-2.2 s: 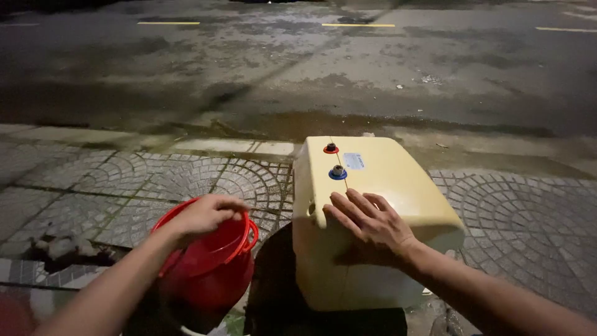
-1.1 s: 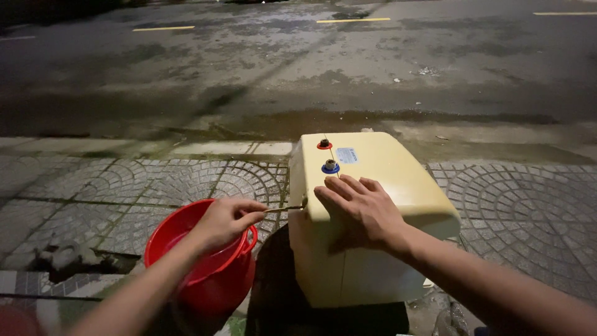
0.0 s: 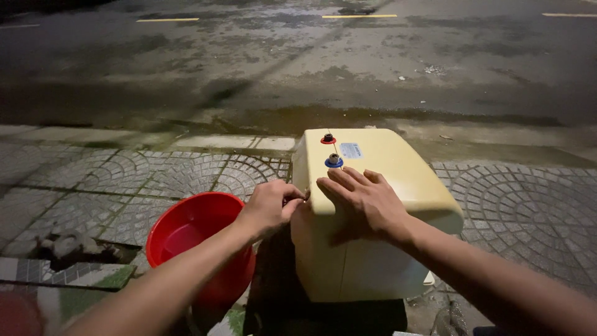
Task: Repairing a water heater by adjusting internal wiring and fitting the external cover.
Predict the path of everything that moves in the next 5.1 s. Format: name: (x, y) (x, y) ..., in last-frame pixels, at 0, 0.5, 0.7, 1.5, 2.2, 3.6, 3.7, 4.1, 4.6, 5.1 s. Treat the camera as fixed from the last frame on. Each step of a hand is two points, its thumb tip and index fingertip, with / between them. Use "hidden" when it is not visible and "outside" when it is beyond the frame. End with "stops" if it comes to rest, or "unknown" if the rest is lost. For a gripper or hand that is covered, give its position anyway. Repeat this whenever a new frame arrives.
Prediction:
white cable with yellow wire: (221, 328) (248, 335) outside (207, 319) (205, 320) (211, 331) (216, 329) (243, 300) (307, 276) (302, 292)

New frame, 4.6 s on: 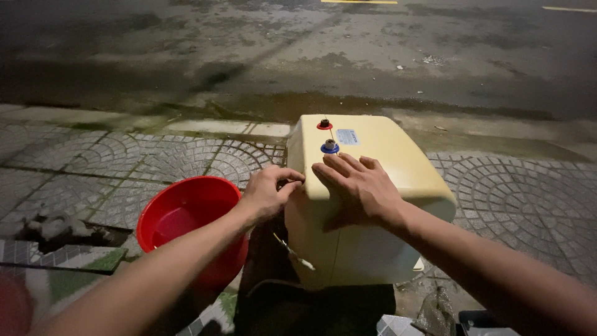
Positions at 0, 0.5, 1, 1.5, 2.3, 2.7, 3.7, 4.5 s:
white cable with yellow wire: (300, 260) (295, 276) (307, 266) (302, 285) (294, 288) (293, 285) (314, 287) (218, 297)
left hand: (298, 183)/(303, 177) (301, 184)/(303, 180) (301, 185)/(303, 181) (303, 201)/(302, 198) (300, 201)/(304, 196) (295, 212)/(309, 201) (292, 220)/(287, 209) (296, 215)/(297, 215)
right hand: (323, 234)/(314, 165) (324, 234)/(314, 167) (323, 233)/(313, 166) (323, 247)/(314, 183) (323, 248)/(314, 183) (323, 247)/(314, 184) (295, 223)/(298, 220) (313, 238)/(302, 215)

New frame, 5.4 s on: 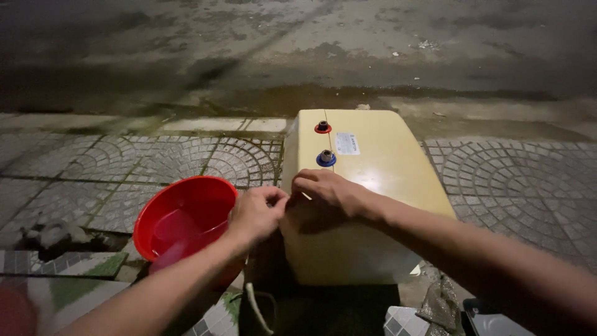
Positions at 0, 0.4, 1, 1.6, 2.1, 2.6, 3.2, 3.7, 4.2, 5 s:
white cable with yellow wire: (249, 287) (244, 275) (237, 275) (251, 264) (250, 265) (276, 264) (259, 262) (282, 272) (258, 276) (252, 244)
left hand: (286, 201)/(290, 202) (281, 199)/(282, 196) (280, 199)/(281, 197) (287, 196)/(284, 197) (285, 197)/(285, 195) (281, 199)/(284, 193) (282, 195)/(284, 198) (281, 198)/(277, 196) (272, 209)/(278, 212) (253, 215)/(249, 231)
right hand: (296, 210)/(290, 197) (287, 208)/(281, 196) (292, 203)/(286, 191) (289, 225)/(282, 194) (286, 212)/(281, 195) (289, 214)/(282, 194) (284, 208)/(282, 193) (288, 200)/(284, 194) (282, 197)/(289, 202) (284, 191)/(288, 194)

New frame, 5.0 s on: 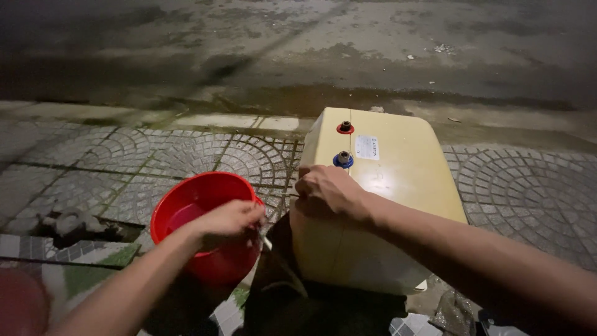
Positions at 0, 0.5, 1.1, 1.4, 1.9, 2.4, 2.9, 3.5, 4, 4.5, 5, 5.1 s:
white cable with yellow wire: (268, 245) (217, 243) (194, 241) (263, 241) (269, 250) (275, 248) (277, 252) (279, 251) (267, 284) (261, 296) stops
left hand: (270, 215)/(265, 231) (270, 188)/(261, 173) (269, 181)/(266, 177) (290, 191)/(296, 187) (295, 192)/(295, 188) (300, 192)/(297, 188) (301, 196)/(297, 192) (297, 197)/(295, 193) (314, 215)/(314, 210) (336, 220)/(331, 220) (333, 221)/(332, 217) (334, 219)/(336, 215)
right hand: (302, 193)/(306, 195) (294, 177)/(296, 188) (298, 177)/(303, 186) (300, 194)/(294, 190) (309, 191)/(301, 182) (317, 197)/(306, 182) (325, 194)/(305, 171) (325, 184)/(302, 174) (341, 201)/(318, 190) (365, 231)/(335, 205) (369, 221)/(347, 187) (382, 191)/(365, 172)

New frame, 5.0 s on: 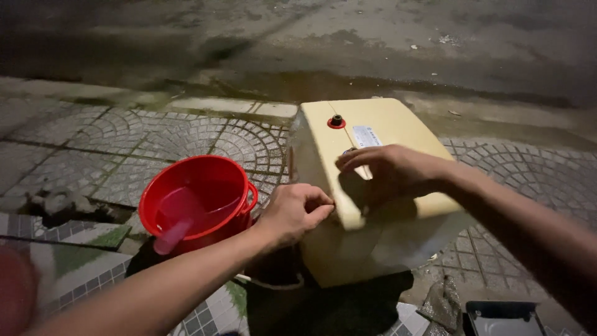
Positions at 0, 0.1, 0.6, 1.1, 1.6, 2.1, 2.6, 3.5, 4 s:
white cable with yellow wire: (254, 281) (253, 282) (248, 281) (259, 286) (270, 280) (264, 285) (255, 291) (260, 292) (255, 283)
left hand: (329, 210)/(329, 206) (330, 209)/(333, 204) (319, 219)/(337, 207) (328, 215)/(335, 209) (332, 209)/(336, 206) (332, 206)/(331, 211) (336, 216)/(338, 211) (324, 214)/(326, 214) (325, 198)/(329, 197)
right hand: (366, 211)/(345, 176) (380, 181)/(364, 162) (438, 150)/(436, 150) (441, 159)/(423, 169) (443, 158)/(427, 169) (443, 156)/(426, 175) (443, 157)/(428, 174) (443, 157)/(422, 173) (445, 155)/(418, 178)

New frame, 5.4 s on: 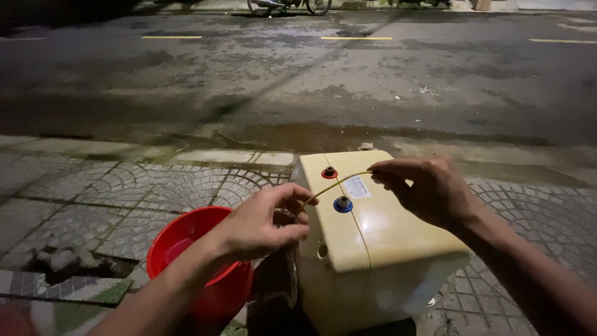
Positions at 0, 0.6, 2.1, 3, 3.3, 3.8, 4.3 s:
white cable with yellow wire: (291, 257) (295, 268) (212, 277) (198, 323) (216, 304) (241, 316) (282, 309)
left hand: (307, 231)/(314, 204) (314, 226)/(321, 212) (270, 242)/(270, 256) (254, 258)/(265, 262) (240, 240)/(252, 239) (276, 255)/(282, 245) (277, 244)/(281, 239)
right hand: (383, 176)/(368, 171) (329, 241)/(317, 201) (350, 251)/(351, 256) (397, 199)/(414, 183) (417, 202)/(410, 203) (422, 211)/(411, 232) (424, 223)/(421, 218)

